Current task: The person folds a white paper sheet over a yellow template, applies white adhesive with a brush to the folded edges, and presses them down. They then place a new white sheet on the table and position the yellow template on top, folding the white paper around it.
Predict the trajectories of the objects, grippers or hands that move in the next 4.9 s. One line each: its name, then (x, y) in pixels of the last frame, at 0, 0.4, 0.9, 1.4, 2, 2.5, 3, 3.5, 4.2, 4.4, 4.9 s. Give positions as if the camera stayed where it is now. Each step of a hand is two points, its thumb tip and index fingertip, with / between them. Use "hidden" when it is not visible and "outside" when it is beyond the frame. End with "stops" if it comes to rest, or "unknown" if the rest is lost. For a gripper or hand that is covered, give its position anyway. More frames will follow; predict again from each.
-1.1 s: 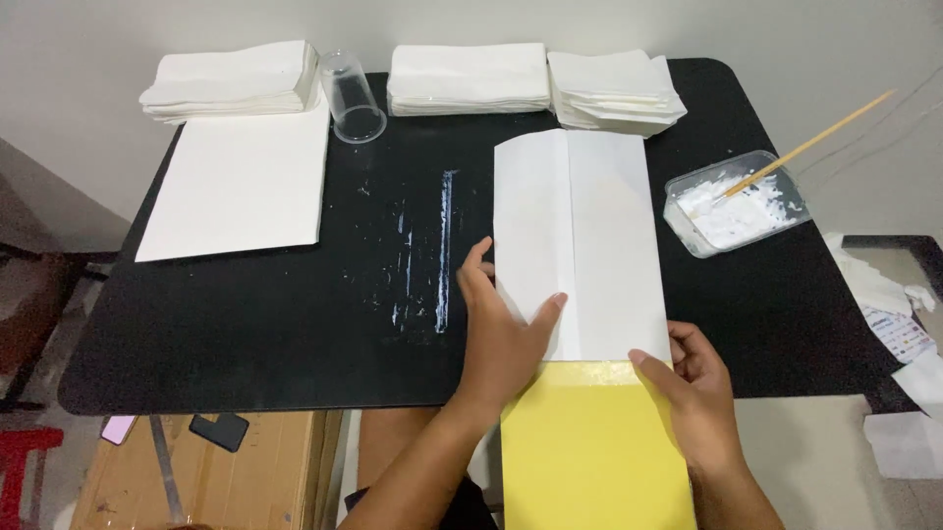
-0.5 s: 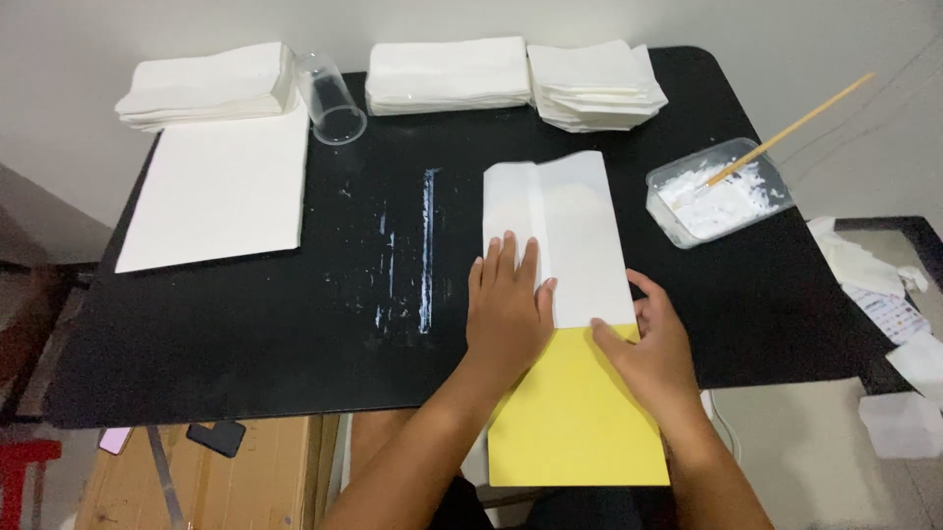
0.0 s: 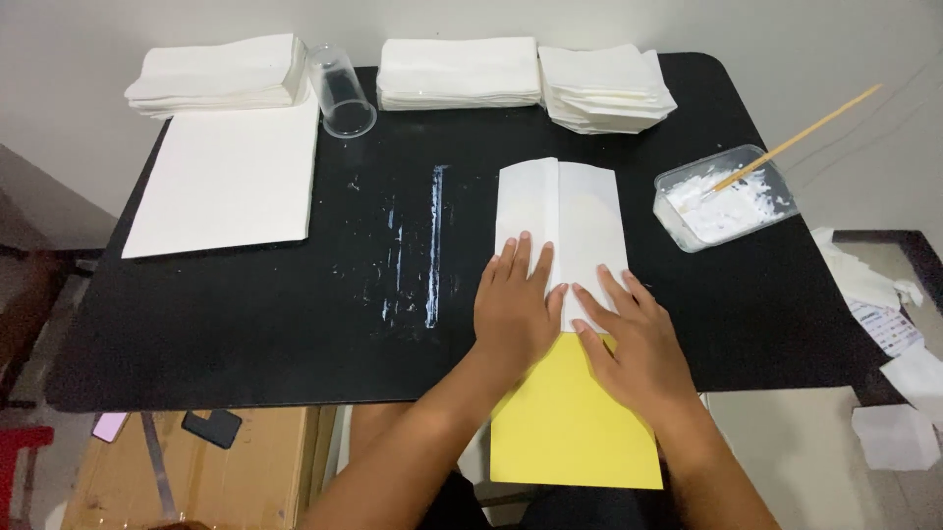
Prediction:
folded white paper sheet: (561, 247) (568, 247) (565, 257) (568, 250) (571, 247) (564, 245) (559, 241) (544, 240) (557, 249) stops
long wooden glue brush: (784, 146) (784, 146) (784, 146) (784, 146) (784, 146) (784, 146) (784, 146) (784, 146) (784, 146) (794, 147) (819, 121)
left hand: (566, 287)/(549, 249) (545, 270)/(540, 246) (538, 208)/(514, 176) (570, 266)/(559, 227) (567, 279)/(566, 245) (578, 300)/(550, 255) (549, 284)/(529, 205) (557, 309)/(537, 278) (588, 336)/(578, 292) stops
right hand: (573, 327)/(576, 288) (567, 333)/(556, 302) (563, 334)/(556, 306) (566, 333)/(557, 303) (577, 327)/(582, 279) (575, 327)/(580, 283) (589, 320)/(580, 281) (595, 313)/(583, 281) (653, 206)/(644, 233) (835, 113)/(841, 135) (819, 109)/(810, 123)

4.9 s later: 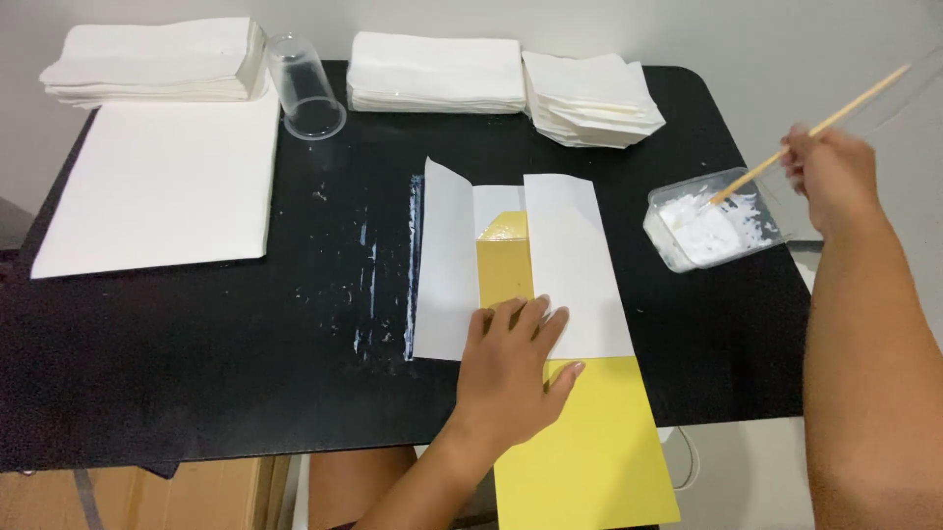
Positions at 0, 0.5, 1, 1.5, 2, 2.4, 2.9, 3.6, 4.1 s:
long wooden glue brush: (796, 144) (813, 160) (798, 164) (545, 212) (498, 225) (511, 209) (515, 202) (502, 196) (504, 172)
right hand: (796, 132)/(787, 146) (810, 139)/(803, 154) (857, 131)/(839, 145) (520, 210)/(530, 224) (473, 230)/(486, 244) (482, 211)/(494, 224) (484, 208)/(496, 219) (473, 202)/(486, 214) (472, 183)/(483, 193)

